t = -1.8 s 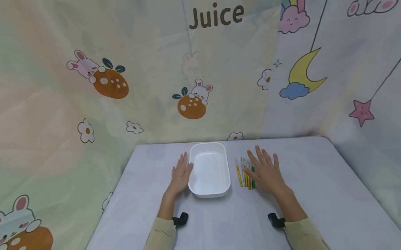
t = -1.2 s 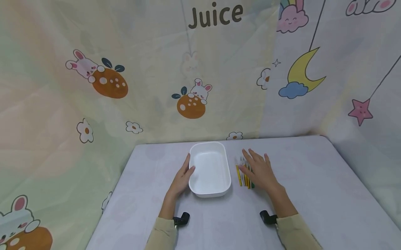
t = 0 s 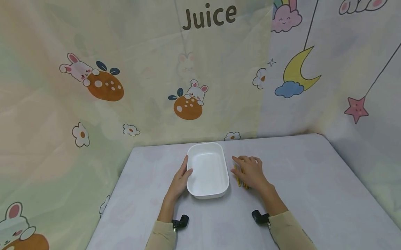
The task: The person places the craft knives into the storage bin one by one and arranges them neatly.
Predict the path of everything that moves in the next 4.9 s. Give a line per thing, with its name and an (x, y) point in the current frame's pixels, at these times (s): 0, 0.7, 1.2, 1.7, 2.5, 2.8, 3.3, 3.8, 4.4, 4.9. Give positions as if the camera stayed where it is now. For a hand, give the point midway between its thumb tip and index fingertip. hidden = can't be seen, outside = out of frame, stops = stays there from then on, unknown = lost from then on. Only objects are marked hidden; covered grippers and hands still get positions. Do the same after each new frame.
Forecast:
gold craft knife: (237, 175) (237, 175) hidden hidden (233, 160) (230, 155) (222, 158) (211, 160) (205, 162) (201, 167)
right hand: (234, 164) (232, 170) (232, 172) (233, 169) (231, 157) (228, 153) (220, 156) (209, 158) (201, 159) (199, 163)

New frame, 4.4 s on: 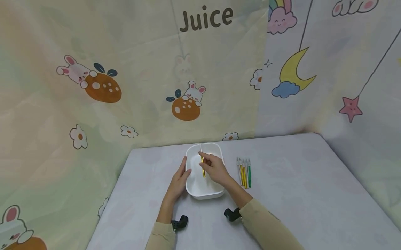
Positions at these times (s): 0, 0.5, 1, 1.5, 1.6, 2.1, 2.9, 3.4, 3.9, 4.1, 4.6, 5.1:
gold craft knife: (203, 162) (200, 167) (200, 170) (200, 174) (200, 176) (200, 179) (199, 180) stops
right hand: (200, 159) (197, 164) (197, 168) (197, 174) (197, 176) (197, 179) (196, 179) (196, 174) (201, 163) (202, 163) (209, 160) (219, 158)

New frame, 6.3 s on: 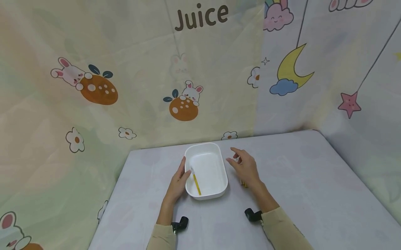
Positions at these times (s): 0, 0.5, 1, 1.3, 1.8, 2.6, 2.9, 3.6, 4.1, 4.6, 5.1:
silver craft knife: hidden hidden hidden hidden hidden (236, 173) (236, 173) (234, 170) (234, 169) (233, 168) (231, 166)
right hand: (230, 155) (234, 158) (233, 160) (233, 160) (231, 163) (231, 164) (231, 163) (232, 157) (231, 157) (231, 156) (230, 151)

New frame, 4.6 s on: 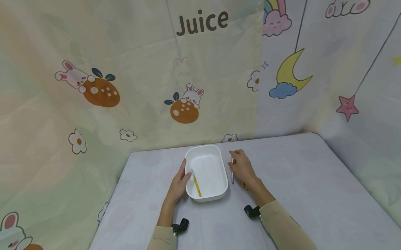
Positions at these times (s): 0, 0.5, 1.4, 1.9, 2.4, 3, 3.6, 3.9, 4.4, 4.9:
silver craft knife: (233, 170) (231, 167) (226, 160) (219, 162) (213, 166) (208, 168) (206, 171) (204, 171) stops
right hand: (231, 158) (230, 153) (226, 148) (217, 151) (211, 155) (205, 158) (202, 161) (202, 161) (202, 162) (201, 165)

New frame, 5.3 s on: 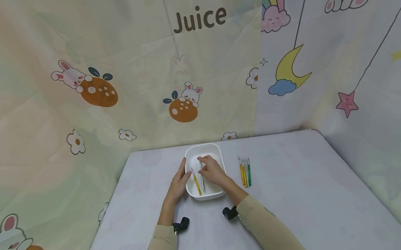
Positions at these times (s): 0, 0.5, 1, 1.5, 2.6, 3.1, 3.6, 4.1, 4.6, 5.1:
silver craft knife: (202, 174) (202, 177) (201, 179) (201, 180) (200, 181) stops
right hand: (199, 166) (198, 170) (198, 172) (197, 173) (196, 176) (196, 177) (196, 179) (196, 175) (195, 171) (198, 167)

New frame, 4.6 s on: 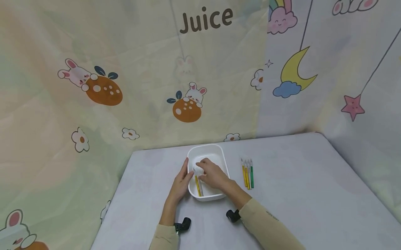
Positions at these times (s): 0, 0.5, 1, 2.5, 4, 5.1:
right hand: (198, 172) (201, 167) (209, 162) (233, 154) (239, 164) (240, 165)

